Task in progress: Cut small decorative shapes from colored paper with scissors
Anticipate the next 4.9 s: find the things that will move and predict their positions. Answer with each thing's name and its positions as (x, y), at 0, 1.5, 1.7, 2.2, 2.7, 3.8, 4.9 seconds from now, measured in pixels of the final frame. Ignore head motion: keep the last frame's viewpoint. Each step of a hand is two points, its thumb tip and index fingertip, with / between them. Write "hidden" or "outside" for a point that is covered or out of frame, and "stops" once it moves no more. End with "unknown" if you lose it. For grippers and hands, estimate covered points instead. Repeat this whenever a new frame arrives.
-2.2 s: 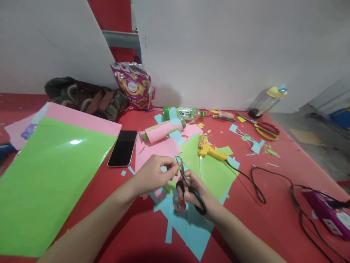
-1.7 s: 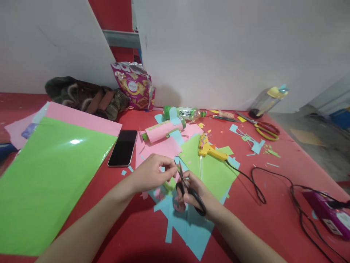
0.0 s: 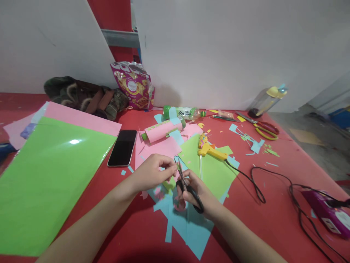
black-handled scissors: (185, 184) (195, 173) (191, 178) (186, 184) stops
small green paper piece: (178, 167) (183, 177) (178, 161) (177, 164) (179, 166) stops
left hand: (178, 166)/(173, 179) (183, 177)/(178, 185) (177, 163)/(171, 172) (176, 163)/(171, 172) (177, 166)/(172, 177) stops
right hand: (183, 194)/(184, 182) (181, 183)/(193, 169) (183, 183)/(188, 170) (182, 194)/(182, 178) (184, 194)/(182, 179) (185, 193)/(184, 184) (185, 190)/(185, 183)

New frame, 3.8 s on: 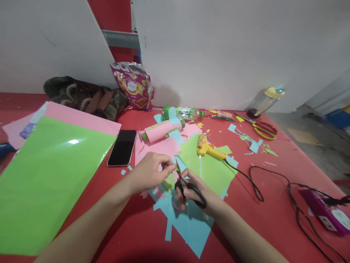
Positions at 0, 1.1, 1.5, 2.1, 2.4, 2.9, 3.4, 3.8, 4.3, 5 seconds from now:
black-handled scissors: (185, 185) (185, 184) (186, 181) (187, 181) (187, 181) (188, 181) (188, 181) (188, 180) stops
small green paper piece: (177, 167) (179, 167) (181, 163) (183, 164) (183, 164) (184, 164) (184, 165) (184, 164) (183, 166) (182, 183)
left hand: (175, 166)/(171, 176) (176, 165)/(171, 176) (180, 164)/(177, 174) (183, 164)/(180, 174) (184, 165)/(181, 175) (185, 165)/(181, 177) (186, 164)/(181, 177) (185, 165)/(181, 177) (183, 165)/(180, 176) (176, 187)/(171, 194)
right hand: (184, 191)/(184, 183) (185, 189)/(184, 182) (186, 187)/(185, 180) (185, 185)/(186, 178) (185, 186)/(186, 179) (186, 186)/(187, 178) (185, 187)/(186, 177) (185, 186)/(187, 178) (186, 182)/(188, 175) (178, 192)/(189, 173)

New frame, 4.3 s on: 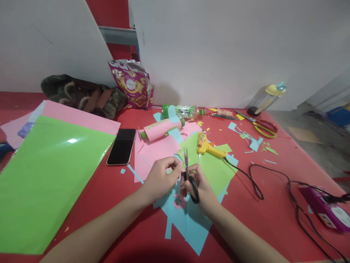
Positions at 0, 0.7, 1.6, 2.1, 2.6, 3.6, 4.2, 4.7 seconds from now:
black-handled scissors: (189, 177) (190, 179) (198, 170) (186, 180) stops
small green paper piece: (183, 164) (182, 181) (186, 176) (176, 157) (179, 163) (181, 163) (181, 162) (178, 164)
left hand: (183, 163)/(180, 174) (175, 185)/(170, 192) (186, 173)/(182, 183) (174, 157)/(171, 167) (177, 163)/(174, 172) (179, 162)/(179, 171) (178, 162)/(179, 170) (175, 163)/(173, 173)
right hand: (185, 181)/(188, 174) (177, 191)/(189, 172) (186, 174)/(197, 165) (181, 186)/(184, 175) (181, 188)/(183, 177) (186, 187)/(184, 176) (186, 187)/(184, 177) (182, 188)/(184, 179)

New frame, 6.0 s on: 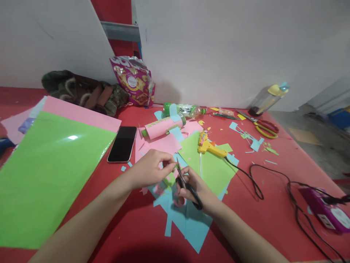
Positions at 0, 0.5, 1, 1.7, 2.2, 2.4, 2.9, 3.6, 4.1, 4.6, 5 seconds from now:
small green paper piece: (177, 165) (177, 165) (178, 165) (181, 163) (184, 164) (185, 164) (185, 166) stops
left hand: (174, 165)/(173, 174) (175, 165)/(173, 174) (175, 165)/(174, 175) (180, 163)/(176, 174) (183, 163)/(182, 173) (183, 163)/(182, 174) (184, 164)/(182, 176) (182, 165)/(179, 178) (181, 166)/(180, 178) (181, 166)/(178, 180) (182, 166)/(180, 181)
right hand: (179, 191)/(183, 179) (179, 192)/(183, 179) (179, 191)/(183, 178) (183, 187)/(184, 176) (186, 185)/(186, 175) stops

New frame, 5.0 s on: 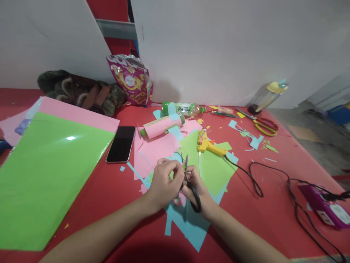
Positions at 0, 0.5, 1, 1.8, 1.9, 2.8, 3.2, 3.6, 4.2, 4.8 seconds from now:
black-handled scissors: (187, 182) (187, 183) (187, 182) (186, 181) (185, 179) (191, 180) (203, 172) (205, 172) (205, 173) (186, 186)
small green paper piece: (184, 167) (184, 167) (184, 167) (182, 164) (181, 163) (183, 170) (184, 173) (190, 172) (190, 172) (178, 159)
left hand: (181, 165)/(179, 180) (180, 167)/(179, 180) (180, 167)/(179, 180) (180, 164)/(176, 176) (179, 164)/(176, 175) (173, 188)/(169, 192) (176, 175)/(172, 183) (188, 174)/(187, 178) (192, 172)/(188, 182) (176, 161)/(173, 168)
right hand: (185, 187)/(185, 178) (183, 186)/(185, 178) (182, 186)/(184, 178) (180, 183)/(185, 177) (179, 183)/(184, 177) (177, 194)/(190, 175) (189, 175)/(201, 165) (191, 173)/(205, 165) (190, 174)/(205, 166) (176, 193)/(184, 177)

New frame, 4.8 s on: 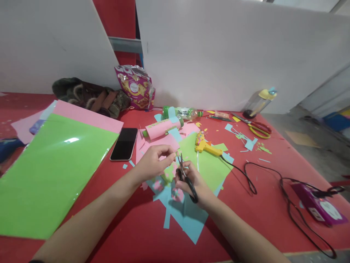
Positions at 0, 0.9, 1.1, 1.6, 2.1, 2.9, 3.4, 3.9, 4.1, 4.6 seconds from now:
small green paper piece: (177, 154) (178, 159) (178, 159) (178, 159) (178, 160) (175, 160) (175, 161) stops
left hand: (175, 155)/(172, 162) (175, 160)/(172, 167) (176, 159)/(173, 167) (175, 160)/(172, 167) (176, 160)/(172, 168) (173, 160)/(168, 169) (174, 162)/(168, 170) (172, 162)/(168, 170) stops

